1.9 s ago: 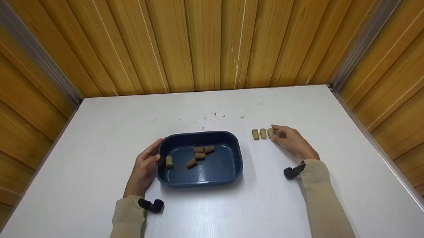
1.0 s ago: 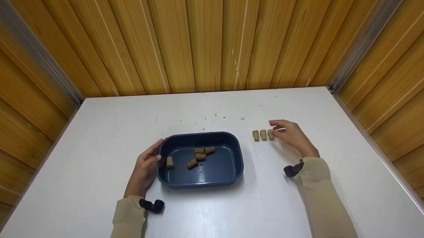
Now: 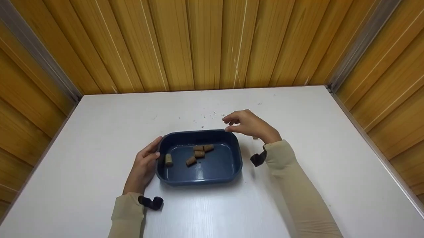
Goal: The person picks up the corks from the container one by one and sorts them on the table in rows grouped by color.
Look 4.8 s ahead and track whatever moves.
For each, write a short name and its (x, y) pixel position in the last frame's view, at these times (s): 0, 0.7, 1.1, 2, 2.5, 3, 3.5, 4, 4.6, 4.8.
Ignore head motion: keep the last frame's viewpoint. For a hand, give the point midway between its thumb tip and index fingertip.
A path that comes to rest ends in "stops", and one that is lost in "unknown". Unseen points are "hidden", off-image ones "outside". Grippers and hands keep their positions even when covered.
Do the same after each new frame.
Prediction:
light tan cork: (168, 159) (168, 159) (168, 159) (168, 159) (169, 159) (170, 158) (176, 151) (192, 141) (219, 130) (227, 128)
right hand: (228, 128) (201, 140) (188, 146) (178, 154) (174, 162) (174, 161) (180, 153) (196, 143) (219, 132) (227, 129)

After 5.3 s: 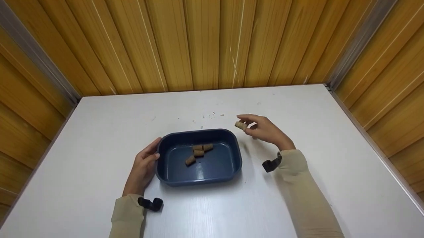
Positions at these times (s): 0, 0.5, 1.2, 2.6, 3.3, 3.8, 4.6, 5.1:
light tan cork: (240, 126) (255, 131) (269, 130) (277, 131) stops
right hand: (243, 126) (258, 131) (271, 128) (281, 132) (281, 133) (280, 133) (281, 132) (280, 128)

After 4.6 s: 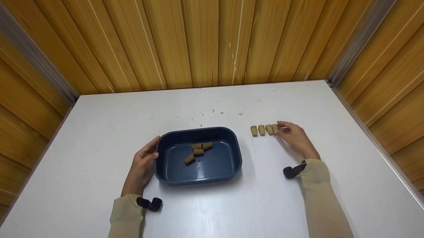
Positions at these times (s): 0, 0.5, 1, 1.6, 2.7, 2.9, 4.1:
right hand: (281, 129) (280, 126) (270, 122) (247, 125) (211, 142) (210, 147) (209, 152)

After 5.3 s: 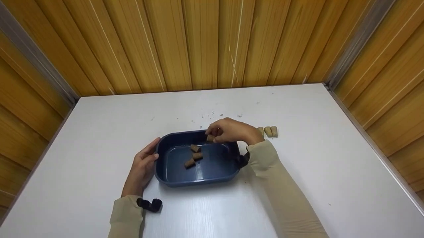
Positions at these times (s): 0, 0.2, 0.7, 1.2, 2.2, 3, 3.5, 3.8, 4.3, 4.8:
dark brown cork: (211, 138) (215, 137) (228, 134) (243, 134) (256, 141) stops
right hand: (214, 141) (219, 139) (232, 136) (246, 138) (259, 145) (259, 147) (259, 147) (260, 147) (260, 145) (261, 140)

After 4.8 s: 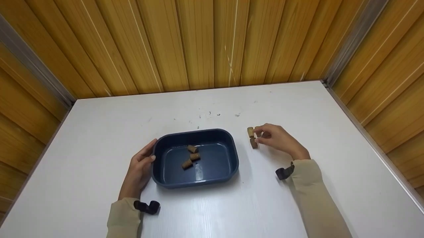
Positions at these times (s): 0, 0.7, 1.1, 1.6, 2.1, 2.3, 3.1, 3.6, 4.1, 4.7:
right hand: (258, 139) (244, 131) (230, 131) (214, 137) (204, 142) (202, 145) (195, 151) (194, 154) (197, 153) (203, 148)

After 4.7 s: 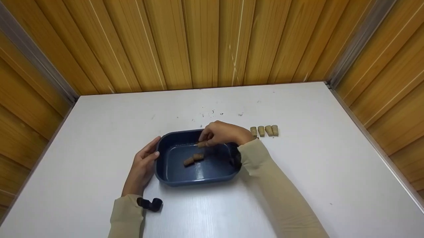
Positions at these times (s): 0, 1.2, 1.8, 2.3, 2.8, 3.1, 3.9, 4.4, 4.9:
dark brown cork: (202, 144) (228, 134) (247, 135) (258, 139) (265, 142) stops
right hand: (206, 146) (234, 136) (253, 136) (263, 137) (268, 139) (269, 141) stops

